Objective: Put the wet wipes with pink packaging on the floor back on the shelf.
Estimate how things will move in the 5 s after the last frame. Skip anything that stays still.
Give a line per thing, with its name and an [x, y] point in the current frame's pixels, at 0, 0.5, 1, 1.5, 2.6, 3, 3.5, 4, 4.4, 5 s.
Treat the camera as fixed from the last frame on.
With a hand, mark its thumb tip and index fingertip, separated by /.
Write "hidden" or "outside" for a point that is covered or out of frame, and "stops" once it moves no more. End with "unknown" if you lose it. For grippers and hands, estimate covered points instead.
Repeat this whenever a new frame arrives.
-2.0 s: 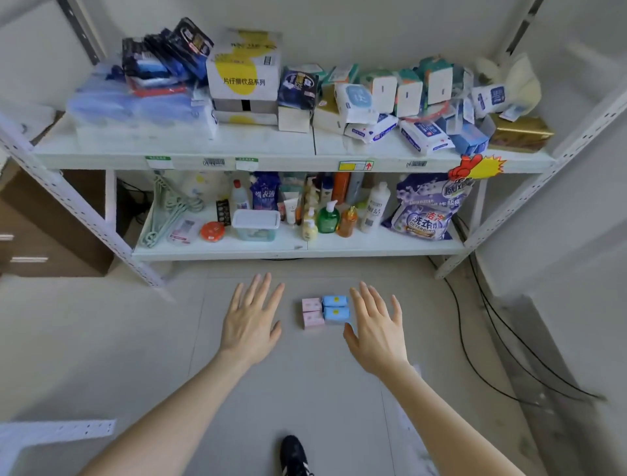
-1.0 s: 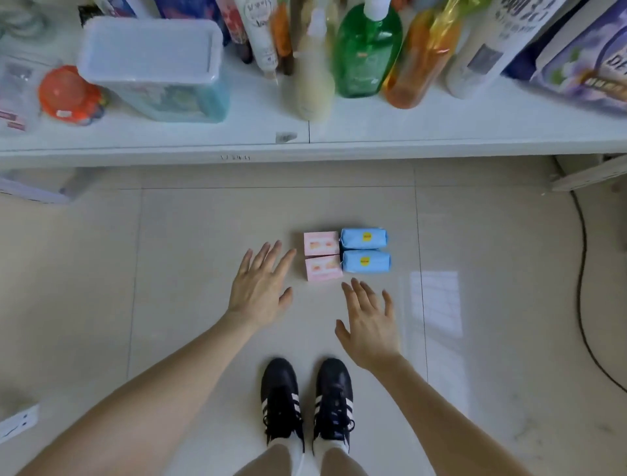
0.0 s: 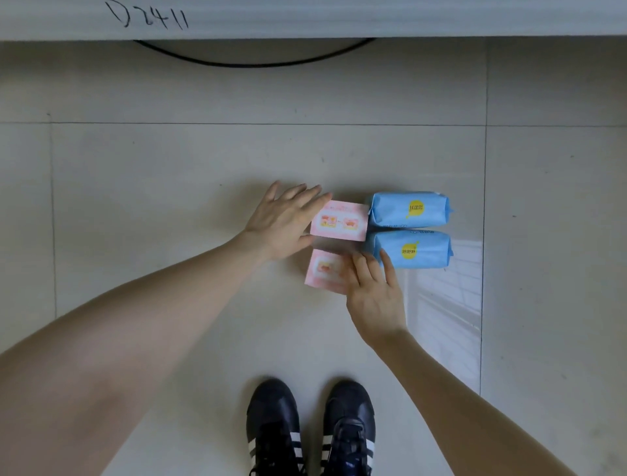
small pink wipes pack: [339, 220] [309, 239] [241, 338] hidden hidden hidden hidden hidden hidden hidden
small pink wipes pack: [331, 272] [335, 313] [408, 429] hidden hidden hidden hidden hidden hidden hidden
left hand: [316, 232]/[326, 189] [280, 254]/[290, 216] [185, 389]/[195, 299] unknown
right hand: [365, 293]/[357, 256] [370, 343]/[361, 301] outside/[447, 400] unknown

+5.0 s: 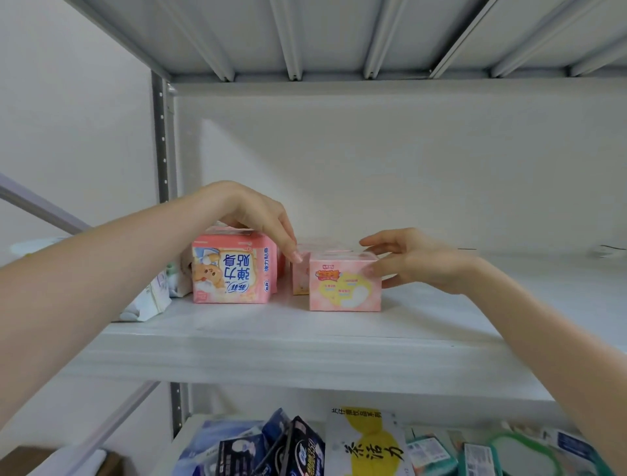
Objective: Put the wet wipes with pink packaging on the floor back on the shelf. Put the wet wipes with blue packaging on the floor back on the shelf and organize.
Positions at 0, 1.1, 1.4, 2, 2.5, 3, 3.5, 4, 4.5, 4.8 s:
small pink wipes pack: [345, 282] [313, 282] stops
left hand: [298, 262]/[296, 253] [290, 270]/[294, 248] [296, 266]/[290, 226] [293, 367]/[274, 300] outside unknown
right hand: [364, 273]/[359, 247] [328, 266]/[334, 247] [330, 261]/[345, 232] [383, 348]/[392, 298] outside unknown

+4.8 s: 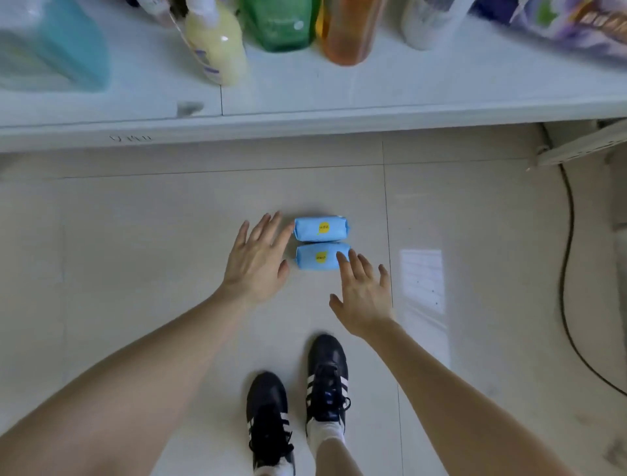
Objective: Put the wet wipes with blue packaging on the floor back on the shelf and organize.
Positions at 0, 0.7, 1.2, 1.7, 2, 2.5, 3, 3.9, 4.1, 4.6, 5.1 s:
blue wipes pack: [321, 229] [323, 229] [308, 239] [284, 244] [195, 385] hidden hidden hidden hidden hidden hidden
blue wipes pack: [322, 256] [323, 266] [336, 294] [335, 339] outside hidden hidden hidden hidden hidden hidden
left hand: [280, 262]/[287, 224] [304, 240]/[311, 211] [287, 248]/[284, 231] [243, 264]/[242, 225] [77, 436]/[65, 298] unknown
right hand: [332, 290]/[342, 248] [346, 289]/[343, 265] [357, 310]/[355, 289] [375, 368]/[372, 327] outside unknown

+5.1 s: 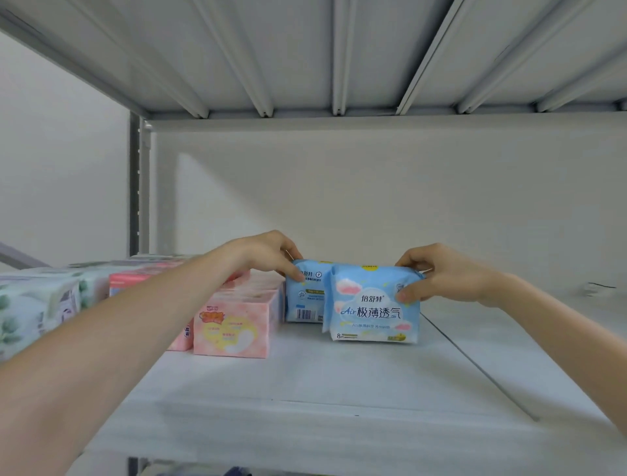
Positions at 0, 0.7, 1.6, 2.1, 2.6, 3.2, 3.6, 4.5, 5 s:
blue wipes pack: [312, 291] [291, 295] [284, 283] stops
blue wipes pack: [374, 304] [337, 304] [324, 302] stops
left hand: [302, 281]/[300, 267] [288, 303]/[296, 278] [293, 295]/[281, 269] [259, 301]/[252, 248] outside/[131, 396] outside outside outside/[38, 291] outside/[33, 291]
right hand: [398, 299]/[396, 282] [357, 297]/[363, 259] [339, 292]/[354, 265] [338, 312]/[358, 265] outside/[291, 404] outside/[75, 424] outside/[60, 303] outside/[83, 262] outside/[83, 265]

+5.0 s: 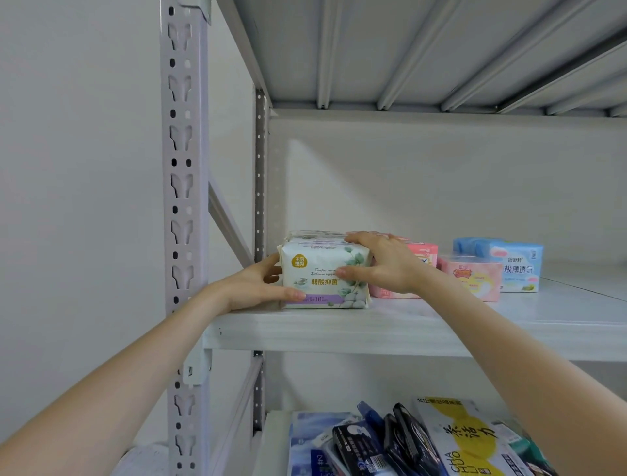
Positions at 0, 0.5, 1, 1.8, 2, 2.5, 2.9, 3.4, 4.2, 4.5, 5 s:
coral pink pack with cartoon bear: [405, 271] [405, 271] [405, 271] [405, 271] [405, 271] [402, 268] [399, 270] [397, 269] [388, 274] stops
left hand: [307, 298]/[300, 256] [307, 298]/[269, 243] [365, 291]/[317, 207] [391, 255]/[376, 213] [383, 254]/[370, 220] [383, 257]/[370, 243] [377, 258]/[371, 244] [381, 257]/[372, 244] [470, 274]/[446, 237] [461, 275]/[436, 241] [451, 274]/[431, 249]
right hand: [337, 268]/[344, 236] [353, 281]/[363, 236] [457, 299]/[466, 250] [439, 261]/[430, 224] [437, 264]/[417, 232] [422, 266]/[404, 252] [423, 265]/[401, 248] [416, 260]/[406, 244] [532, 253]/[513, 232] [499, 274]/[484, 239] [470, 277]/[456, 252]

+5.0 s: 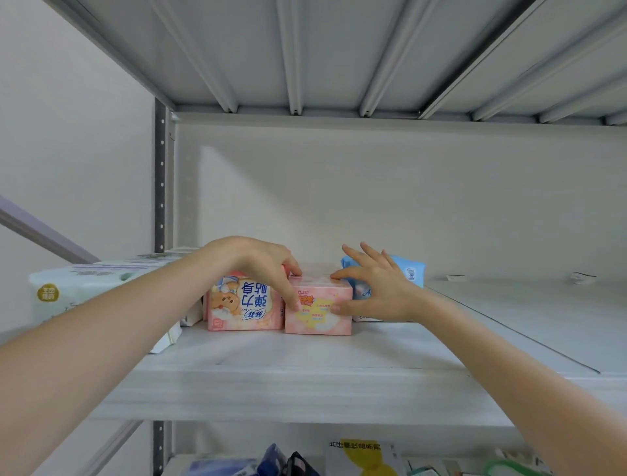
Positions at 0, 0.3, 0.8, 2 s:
left hand: [303, 302]/[302, 270] [305, 303]/[303, 270] [299, 302]/[302, 262] [356, 279]/[343, 262]
right hand: [329, 305]/[327, 273] [328, 304]/[328, 274] [350, 301]/[352, 255] [394, 300]/[381, 278]

